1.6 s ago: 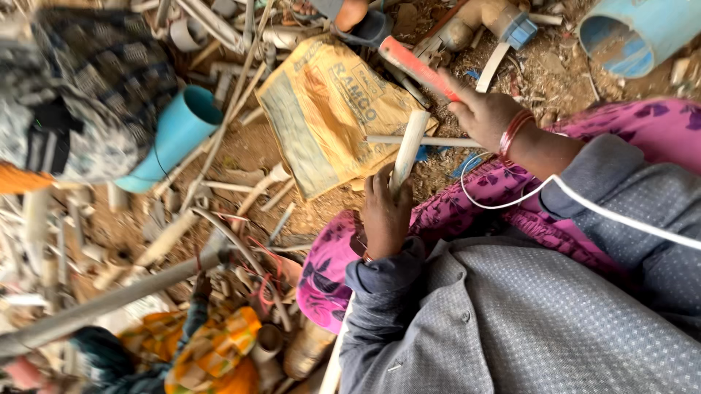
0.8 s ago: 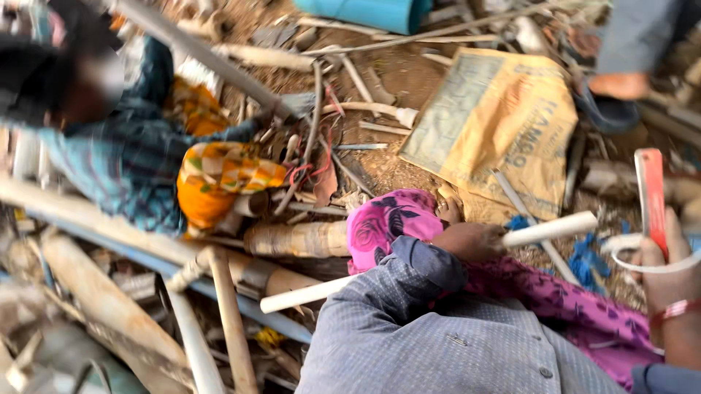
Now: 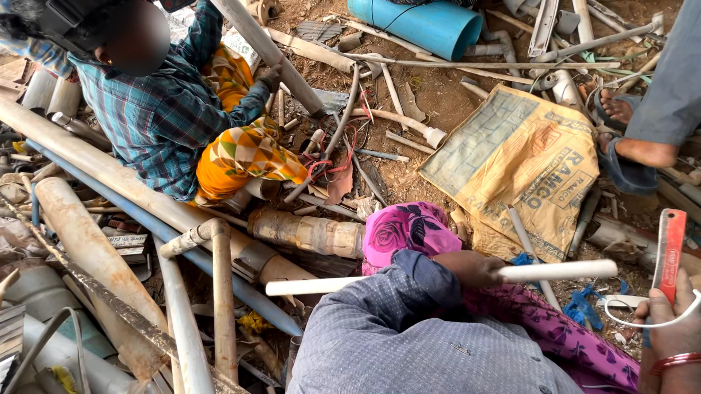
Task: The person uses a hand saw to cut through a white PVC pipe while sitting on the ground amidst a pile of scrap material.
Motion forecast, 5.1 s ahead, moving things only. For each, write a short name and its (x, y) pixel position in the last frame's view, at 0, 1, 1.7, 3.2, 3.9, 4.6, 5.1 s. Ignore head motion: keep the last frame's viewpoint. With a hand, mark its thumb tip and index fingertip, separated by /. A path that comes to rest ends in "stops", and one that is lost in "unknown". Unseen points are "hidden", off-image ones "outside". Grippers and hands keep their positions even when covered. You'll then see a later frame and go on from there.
long white PVC pipe: (442, 278) (535, 202) (561, 207) (446, 210) (440, 213) (440, 224) (445, 225)
red hand saw blade: (666, 268) hidden (675, 347) (693, 209) (630, 214) (691, 219) (617, 227)
left hand: (504, 282)/(501, 274) (580, 217)/(591, 182) (577, 219)/(596, 198) (537, 214)/(533, 198) (539, 218)/(538, 205) (547, 226)/(550, 206) (550, 230)/(557, 208)
right hand: (655, 289)/(667, 270) (692, 295)/(685, 291) (691, 308)/(697, 306) (669, 247)/outside (615, 249)/(654, 221) (659, 256)/outside (600, 267)/(622, 248)

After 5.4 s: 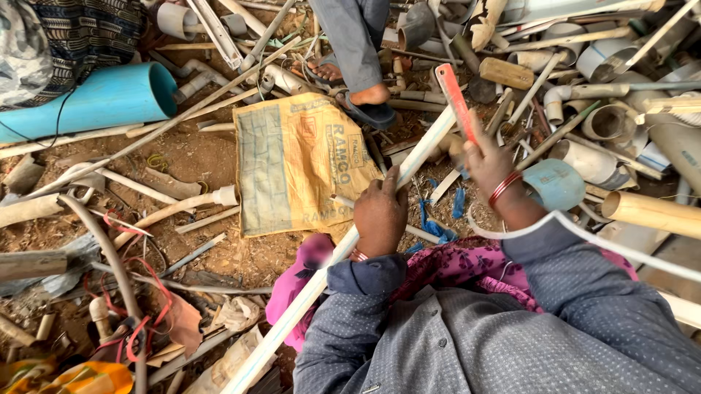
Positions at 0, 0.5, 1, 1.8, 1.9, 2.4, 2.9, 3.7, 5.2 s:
long white PVC pipe: (337, 256) (338, 250) (333, 259) (322, 261) (322, 262) (321, 258) (360, 228) (340, 230) (349, 230)
red hand saw blade: (460, 112) (438, 135) (424, 155) (457, 126) (413, 165) (416, 167) (433, 154) (478, 119) (468, 124)
left hand: (405, 189)/(394, 166) (405, 187)/(393, 165) (403, 185)/(392, 165) (403, 185)/(393, 178) (403, 183)/(393, 178) (399, 184)/(388, 182) (419, 199)/(408, 191) (391, 191)/(381, 194) (402, 200)/(385, 193)
right hand: (464, 148)/(469, 122) (448, 165)/(450, 144) (441, 179)/(446, 151) (456, 159)/(462, 124) (437, 180)/(436, 151) (435, 193)/(435, 165) (439, 177)/(436, 179) (485, 159)/(497, 122) (475, 160)/(490, 128)

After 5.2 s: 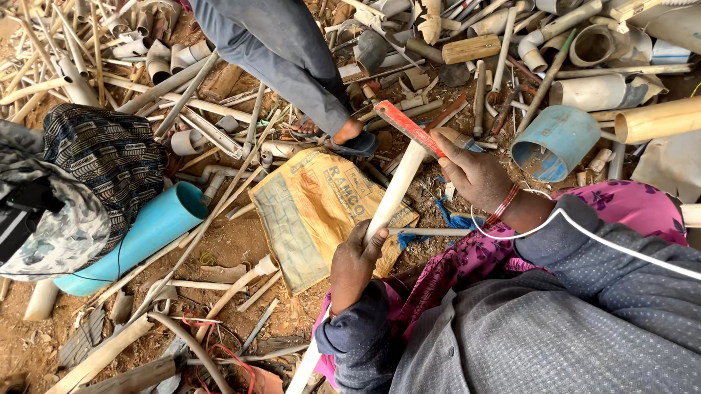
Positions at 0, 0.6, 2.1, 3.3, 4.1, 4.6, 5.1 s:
long white PVC pipe: (354, 274) (356, 270) (348, 285) (359, 276) (347, 291) (369, 292) (375, 279)
red hand saw blade: (418, 136) (394, 172) (404, 150) (422, 144) (440, 129) (445, 148) (455, 139)
left hand: (387, 230)/(377, 224) (386, 227)/(374, 222) (388, 226)/(373, 226) (401, 216)/(381, 214) (393, 232)/(374, 224) (429, 234)/(414, 226) (438, 284)/(433, 277)
right hand: (442, 163)/(437, 133) (431, 182)/(418, 159) (424, 177)/(420, 147) (437, 164)/(425, 137) (452, 153)/(439, 134) (459, 167)/(449, 169) (474, 160)/(467, 165)

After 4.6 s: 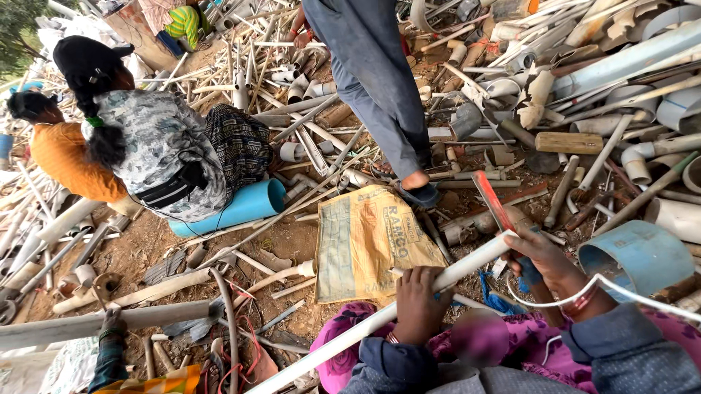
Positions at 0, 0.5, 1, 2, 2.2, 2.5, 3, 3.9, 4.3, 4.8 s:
long white PVC pipe: (381, 317) (393, 311) (373, 311) (295, 293) (296, 280) (342, 272) (398, 282) (411, 288) (398, 289) (391, 290)
red hand saw blade: (499, 217) (514, 212) (530, 213) (477, 334) (420, 275) (495, 183) (539, 211) (479, 237) (456, 256) (474, 238)
left hand: (454, 288)/(442, 275) (449, 340)/(447, 332) (385, 294)/(392, 290) (300, 271)/(303, 262) (316, 243)/(319, 234) (376, 249)/(373, 245) (397, 291)/(393, 285) (402, 295)/(403, 289) (404, 286)/(404, 283) (416, 269)/(418, 268)
right hand: (507, 239)/(499, 238) (526, 238)/(519, 240) (539, 229)/(523, 231) (507, 351)/(514, 357) (452, 299)/(454, 311) (502, 222)/(497, 197) (543, 238)/(550, 205) (503, 270)/(499, 243) (476, 280)/(474, 269) (486, 264)/(481, 238)

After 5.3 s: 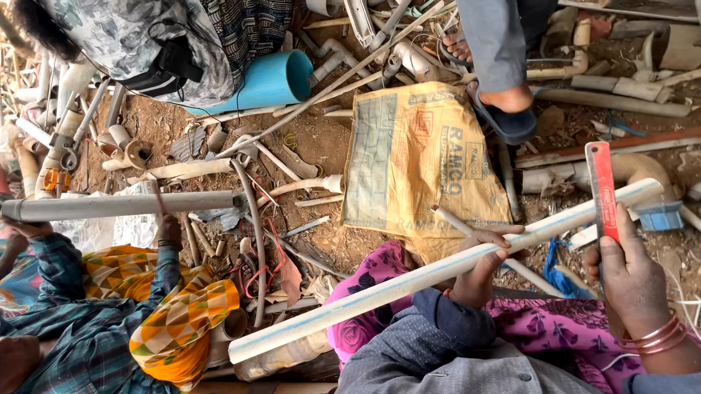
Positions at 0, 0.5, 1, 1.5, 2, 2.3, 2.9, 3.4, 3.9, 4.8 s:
long white PVC pipe: (449, 267) (454, 240) (436, 239) (432, 249) (420, 263) (402, 262) (355, 267) (363, 257) (372, 245) (386, 227)
red hand saw blade: (605, 202) (614, 176) (617, 149) (629, 157) (635, 188) (652, 213) (652, 201) (539, 189) (465, 211) (461, 216)
left hand: (500, 250)/(504, 246) (506, 226)/(510, 222) (511, 214)/(514, 210) (509, 224)/(512, 218) (495, 246)/(505, 242) (477, 256)/(488, 258) (441, 262)/(448, 258) (400, 251)/(416, 242) (407, 227)/(420, 216) (401, 208)/(418, 210)
right hand: (603, 241)/(615, 204) (612, 214)/(625, 178) (612, 184)/(624, 146) (614, 193)/(626, 152) (614, 217)/(624, 181) (622, 242)/(653, 201) (609, 241)/(611, 227) (523, 247)/(546, 221) (482, 254)/(491, 226) (479, 265)/(486, 239)

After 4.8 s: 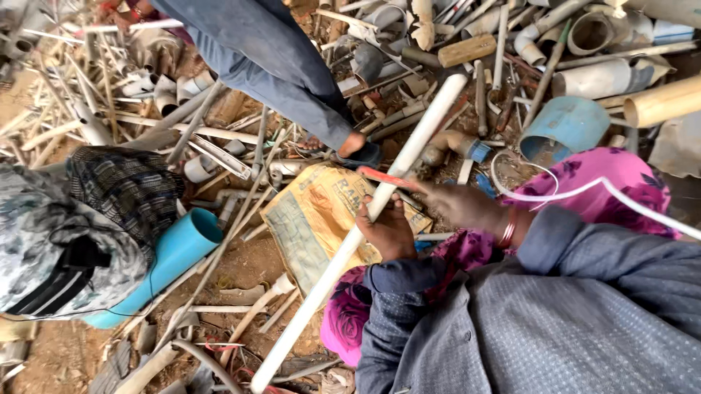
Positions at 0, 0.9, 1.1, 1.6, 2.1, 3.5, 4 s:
long white PVC pipe: (359, 231) (365, 220) (359, 228) (362, 233) (373, 262) (354, 272) (339, 262)
red hand saw blade: (398, 182) (400, 177) (460, 94) (464, 102) (469, 104) (409, 166) (410, 146)
left hand: (359, 207)/(371, 200) (358, 206)/(369, 200) (358, 203)/(369, 198) (378, 198)/(383, 190) (407, 200)/(409, 195) (394, 206)/(395, 202) (358, 222)/(362, 208)
right hand: (433, 205)/(421, 179) (444, 196)/(426, 173) (470, 134)/(470, 105) (471, 140)/(468, 109) (474, 133)/(470, 104) (436, 187)/(430, 168) (435, 177)/(422, 144)

